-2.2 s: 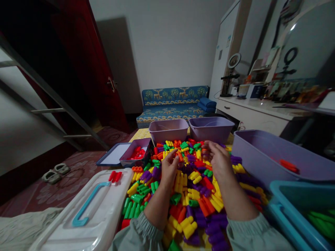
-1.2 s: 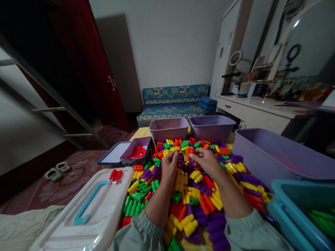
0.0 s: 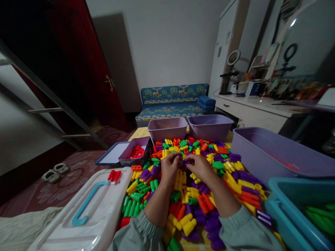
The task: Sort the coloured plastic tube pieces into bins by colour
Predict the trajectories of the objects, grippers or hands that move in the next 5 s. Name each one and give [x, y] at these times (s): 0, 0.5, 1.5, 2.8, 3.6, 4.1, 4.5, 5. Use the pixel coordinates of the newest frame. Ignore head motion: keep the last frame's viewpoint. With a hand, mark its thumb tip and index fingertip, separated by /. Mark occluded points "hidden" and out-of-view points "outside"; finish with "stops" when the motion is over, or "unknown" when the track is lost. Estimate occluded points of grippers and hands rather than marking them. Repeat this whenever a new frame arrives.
purple tube piece: [183, 162] [182, 154] [181, 153] [186, 159] [189, 155] [188, 148] [187, 160] [187, 157]
purple tube piece: hidden hidden hidden hidden [175, 154] [179, 159] [182, 162] [182, 161]
left hand: [180, 156]/[182, 154] [184, 156]/[181, 150] [182, 156]/[180, 153] [157, 170]/[158, 165] [177, 151]/[175, 152] [180, 153]/[180, 152] [183, 167]/[187, 156] [180, 162]/[183, 156]
right hand: [190, 165]/[184, 162] [187, 157]/[184, 153] [183, 157]/[183, 155] [183, 163]/[181, 160] [188, 158]/[187, 155] [188, 151]/[189, 148] [188, 161]/[190, 162] [185, 156]/[187, 156]

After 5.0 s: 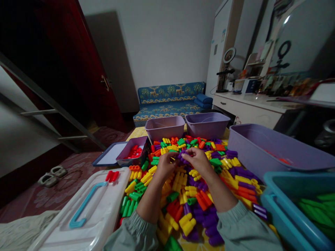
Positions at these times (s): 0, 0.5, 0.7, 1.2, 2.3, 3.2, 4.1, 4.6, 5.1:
purple tube piece: [184, 155] [183, 158] [183, 158] [183, 159] [183, 159] [183, 159] [202, 111] hidden hidden
left hand: [178, 161]/[181, 155] [177, 159]/[176, 156] [177, 160]/[176, 157] [177, 161]/[176, 158] [177, 163]/[178, 159] [179, 160]/[181, 157] [190, 127]/[189, 119] [184, 155]/[187, 147] [176, 150]/[178, 141]
right hand: [182, 154]/[185, 154] [183, 158]/[184, 156] [182, 159]/[183, 157] [183, 159]/[183, 157] [183, 160]/[182, 158] [184, 162]/[181, 156] [203, 117]/[210, 114] [183, 151]/[182, 148] [173, 146]/[172, 144]

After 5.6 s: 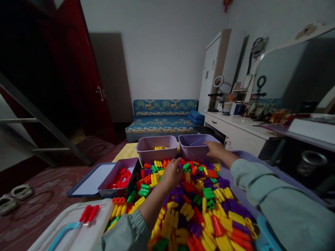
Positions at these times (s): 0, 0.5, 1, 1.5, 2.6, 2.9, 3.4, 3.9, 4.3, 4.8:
lavender plastic bin: [199, 147] [200, 146] [202, 148] [201, 149] [201, 151] [201, 151] [201, 152] [201, 152] [201, 153] [202, 155]
left hand: [181, 169]/[183, 159] [201, 166]/[195, 164] [199, 173]/[196, 172] [196, 176]/[196, 176] [197, 178]/[198, 177] [197, 179]/[198, 176] [197, 180]/[198, 178] [198, 180]/[199, 178] [199, 182]/[200, 179] [185, 198]/[190, 190]
right hand: [209, 153]/[203, 145] [205, 152]/[204, 152] [206, 155]/[204, 155] [205, 154]/[204, 155] [205, 159]/[204, 159] [206, 159]/[204, 160] [205, 159]/[204, 160] [204, 161]/[204, 161] [204, 161]/[203, 162] [196, 152]/[195, 145]

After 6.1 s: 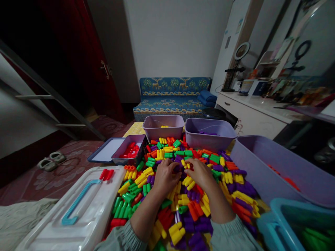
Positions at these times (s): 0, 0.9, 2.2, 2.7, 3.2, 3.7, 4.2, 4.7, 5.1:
purple tube piece: [178, 167] [178, 169] [183, 164] [201, 133] hidden hidden hidden hidden hidden
purple tube piece: hidden hidden hidden hidden hidden hidden [181, 165] [181, 163] [188, 157]
left hand: [180, 174]/[180, 166] [178, 176]/[180, 169] [178, 165]/[182, 159] [192, 142]/[197, 131] [192, 135]/[195, 134] [179, 174]/[181, 167] [178, 170]/[183, 163] [182, 167]/[182, 164] [185, 161]/[186, 155]
right hand: [186, 170]/[185, 163] [184, 170]/[180, 165] [186, 168]/[185, 160] [204, 144]/[207, 131] [198, 146]/[200, 136] [190, 169]/[183, 161] [189, 169]/[183, 160] [190, 170]/[185, 163] [188, 160]/[186, 156]

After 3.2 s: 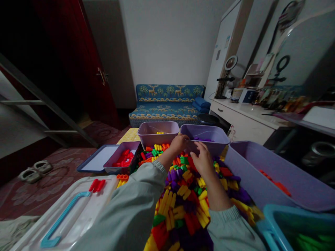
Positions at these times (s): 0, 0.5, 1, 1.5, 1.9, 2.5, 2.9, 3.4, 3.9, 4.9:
purple tube piece: hidden hidden [177, 172] [176, 170] [183, 164] hidden hidden hidden hidden hidden
left hand: [187, 141]/[189, 139] [174, 182]/[176, 174] [173, 177]/[178, 170] [177, 175]/[177, 171] [180, 168]/[181, 162] [174, 152]/[174, 148] [164, 177]/[163, 169] [164, 169]/[165, 159] [162, 168]/[168, 161] [164, 174]/[167, 172]
right hand: [193, 152]/[194, 142] [185, 177]/[178, 168] [184, 177]/[179, 166] [185, 178]/[180, 170] [183, 167]/[181, 163] [191, 150]/[192, 147] [182, 167]/[180, 162] [175, 177]/[171, 170] [175, 170]/[173, 166] [169, 173]/[169, 171]

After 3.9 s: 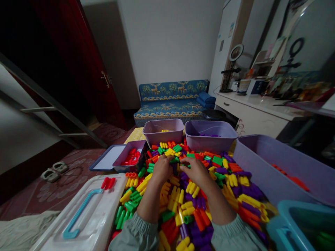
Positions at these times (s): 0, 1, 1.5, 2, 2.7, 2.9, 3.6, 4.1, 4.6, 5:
green tube piece: [175, 161] [176, 166] [215, 138] hidden hidden hidden hidden hidden hidden hidden
yellow tube piece: hidden hidden hidden hidden [176, 165] [175, 162] [176, 157] [166, 125] hidden hidden
left hand: [169, 165]/[174, 158] [171, 171]/[173, 169] [171, 171]/[173, 165] [171, 171]/[173, 166] [172, 167]/[175, 165] [173, 164]/[176, 160] [181, 162]/[178, 154] [159, 133]/[156, 126] [164, 189]/[167, 174] [165, 184]/[169, 176]
right hand: [182, 166]/[179, 163] [176, 170]/[175, 168] [211, 141]/[210, 135] outside/[322, 136] [178, 168]/[175, 161] [176, 162]/[177, 155] [176, 159]/[177, 157] [169, 135]/[169, 131] [181, 168]/[178, 165] [176, 177]/[170, 167]

